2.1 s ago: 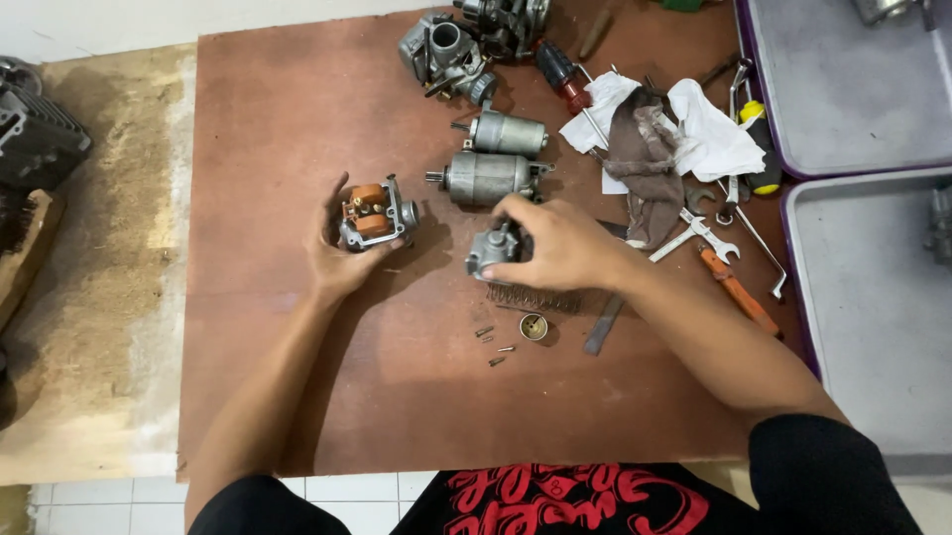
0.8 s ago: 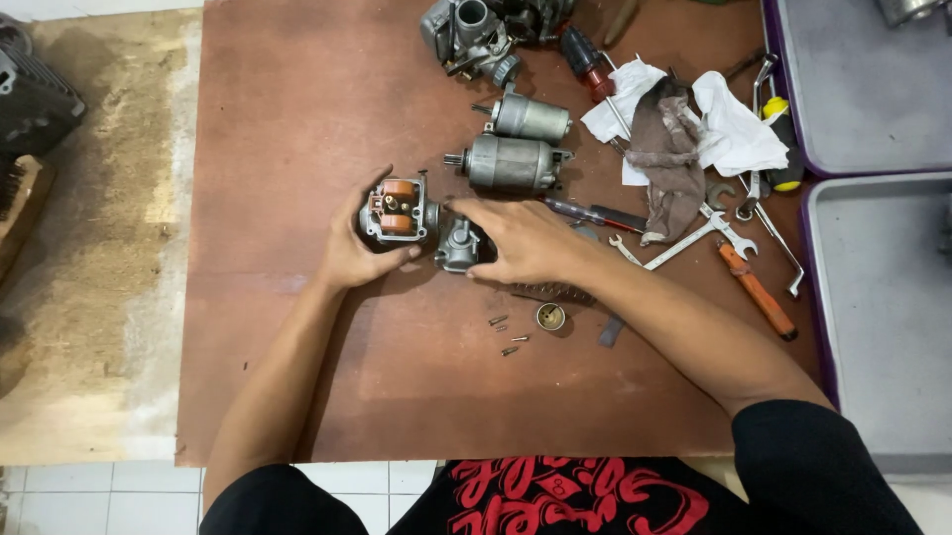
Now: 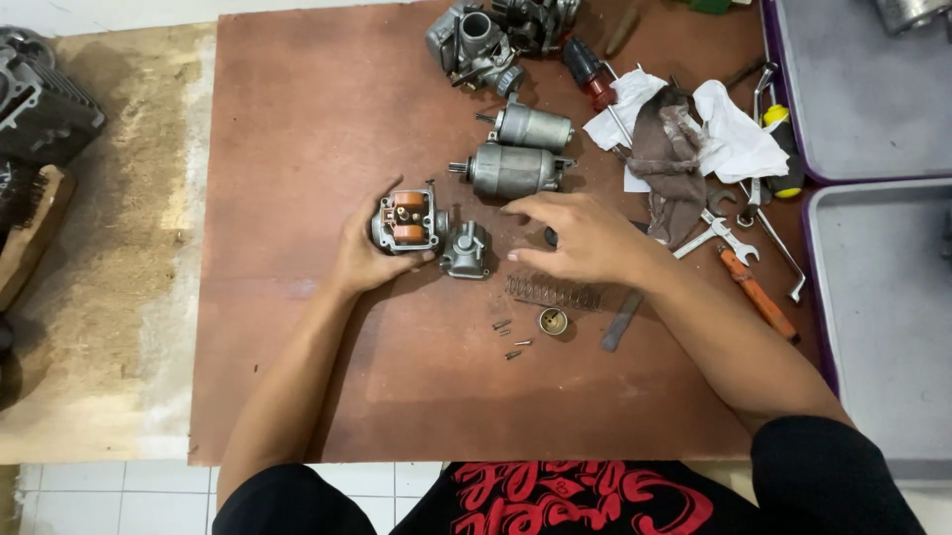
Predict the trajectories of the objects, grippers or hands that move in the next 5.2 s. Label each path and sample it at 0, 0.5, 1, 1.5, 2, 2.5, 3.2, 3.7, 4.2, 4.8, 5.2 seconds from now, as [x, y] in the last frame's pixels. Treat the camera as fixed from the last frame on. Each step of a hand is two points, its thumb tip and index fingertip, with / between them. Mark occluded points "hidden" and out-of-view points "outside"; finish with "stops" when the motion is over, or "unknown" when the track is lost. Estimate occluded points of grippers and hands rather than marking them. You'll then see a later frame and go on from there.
carburetor body with orange floats: [408, 220] [395, 205] [509, 186] [540, 205] [537, 216] [542, 209] [545, 209] [548, 210] [542, 213] [547, 206] [547, 206]
gray metal float bowl cover: [467, 251] [467, 251] [467, 251] [460, 248] [453, 246] [447, 243] [416, 235] [405, 238] stops
left hand: [433, 255]/[398, 173] [424, 241]/[388, 185] [530, 221]/[494, 147] [527, 249]/[518, 174] [502, 290]/[512, 181] [439, 271]/[450, 231] [425, 260]/[406, 221] [411, 270]/[408, 241] [412, 267]/[395, 247] [410, 270]/[393, 249] [412, 269]/[393, 237]
right hand: [522, 253]/[512, 209] [548, 232]/[538, 188] [556, 240]/[561, 160] [569, 235]/[562, 194] [569, 234]/[572, 212] [571, 234]/[576, 209] [572, 232]/[579, 208] [573, 233]/[582, 208] [577, 236]/[577, 206] [602, 219]/[603, 191] [546, 333]/[544, 307]

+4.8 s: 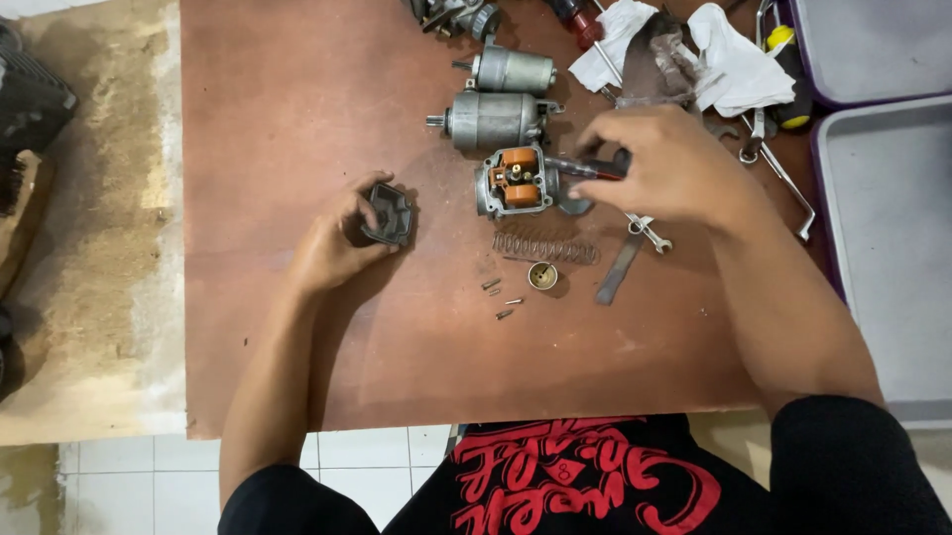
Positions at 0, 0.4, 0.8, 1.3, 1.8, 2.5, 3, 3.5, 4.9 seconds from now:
gray metal float bowl cover: [387, 214] [382, 211] [370, 213] [354, 211] [360, 207] [340, 199] [331, 197] [334, 199] [396, 119]
left hand: [395, 248]/[374, 229] [396, 248]/[371, 217] [397, 252]/[357, 186] [350, 248]/[361, 166] [304, 187]/[373, 178] [316, 181]/[359, 172] [295, 180]/[345, 176] [293, 181]/[347, 179] [347, 105]/[429, 100]
right hand: [580, 181]/[580, 151] [530, 304]/[526, 278] [522, 299]/[531, 276] [533, 283]/[537, 266] [507, 273]/[512, 256] [546, 267]/[524, 251] [551, 329]/[528, 321] [497, 318]/[493, 316] [504, 299]/[484, 285]

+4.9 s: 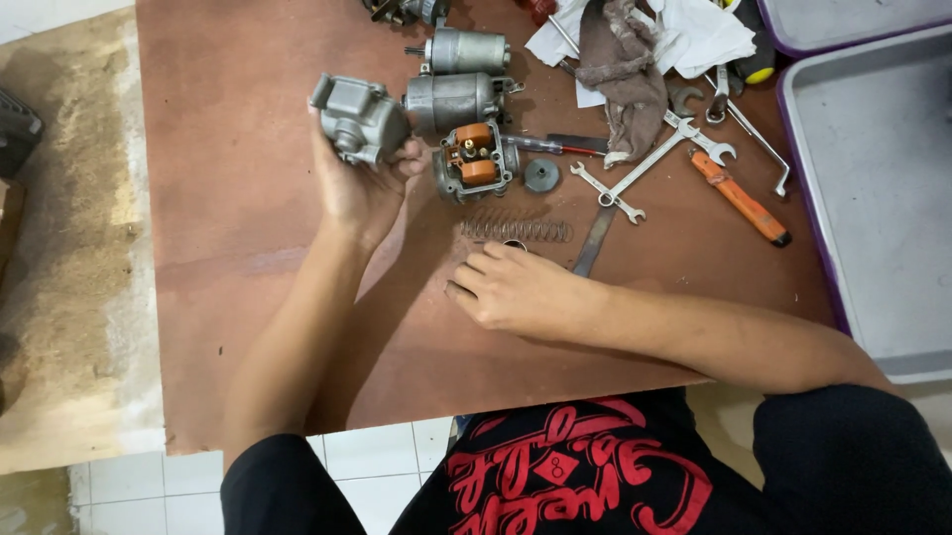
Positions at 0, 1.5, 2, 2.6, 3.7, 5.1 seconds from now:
gray metal float bowl cover: [360, 120] [368, 106] [369, 103] [363, 104] [370, 104] [371, 105]
left hand: [311, 110]/[393, 99] [323, 98]/[397, 82] [325, 96]/[397, 79] [320, 99]/[389, 85] [326, 95]/[397, 86] [326, 98]/[397, 86]
right hand: [484, 294]/[463, 280] [555, 202]/[549, 195] [593, 123]/[577, 110] [560, 146]/[563, 130] [489, 285]/[475, 278] [528, 180]/[512, 175]

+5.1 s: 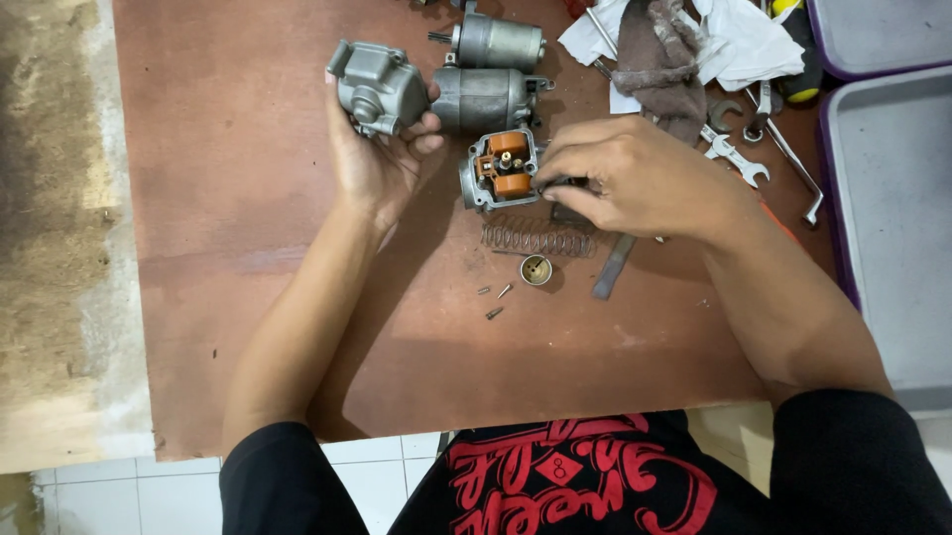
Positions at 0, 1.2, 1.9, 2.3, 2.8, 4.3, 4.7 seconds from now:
left hand: [326, 78]/[407, 66] [329, 81]/[409, 68] [329, 81]/[407, 69] [330, 79]/[408, 67] [319, 76]/[396, 64] [325, 83]/[386, 68] [333, 85]/[392, 75]
right hand: [559, 191]/[543, 184] [549, 185]/[563, 176] [544, 188]/[559, 174] [545, 187]/[557, 175] [528, 344]/[515, 333] [520, 304]/[503, 297] [533, 278]/[503, 260]

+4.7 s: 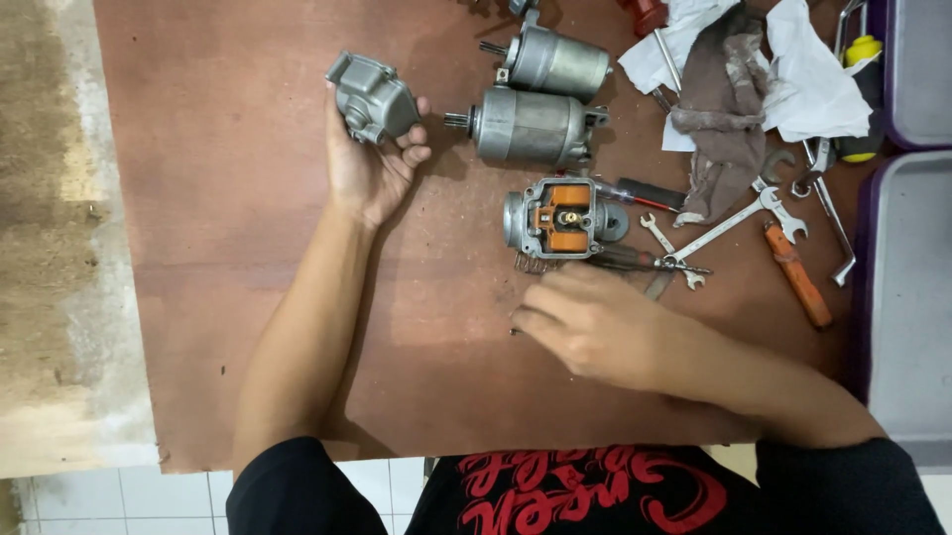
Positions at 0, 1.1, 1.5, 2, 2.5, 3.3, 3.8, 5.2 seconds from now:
left hand: [326, 87]/[396, 79] [334, 92]/[407, 81] [334, 83]/[413, 79] [337, 81]/[421, 78] [335, 77]/[423, 78] [335, 74]/[420, 72] stops
right hand: [545, 331]/[516, 313] [609, 202]/[590, 198] [563, 176]/[547, 187] [553, 181]/[536, 189] [556, 189]/[562, 183] [541, 179]/[567, 173] [538, 183]/[566, 175] [529, 180]/[573, 169]

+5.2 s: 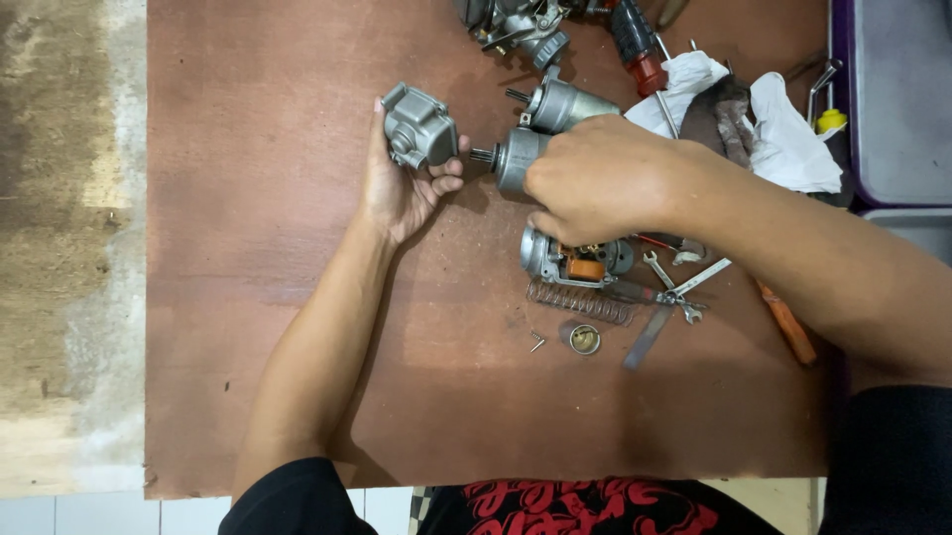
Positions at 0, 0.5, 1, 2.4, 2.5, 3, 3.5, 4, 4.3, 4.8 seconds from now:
left hand: [374, 106]/[448, 111] [375, 102]/[449, 110] [372, 100]/[449, 110] [370, 95]/[450, 120] [370, 95]/[452, 121] [376, 94]/[445, 100] [369, 95]/[450, 121] stops
right hand: [548, 214]/[587, 207] [557, 211]/[589, 205] [559, 217]/[593, 206] [555, 218]/[581, 211] [550, 204]/[581, 209] [641, 289]/[624, 259] [619, 279]/[614, 267] [611, 275]/[616, 266] [609, 275]/[617, 270] [613, 281]/[632, 266]

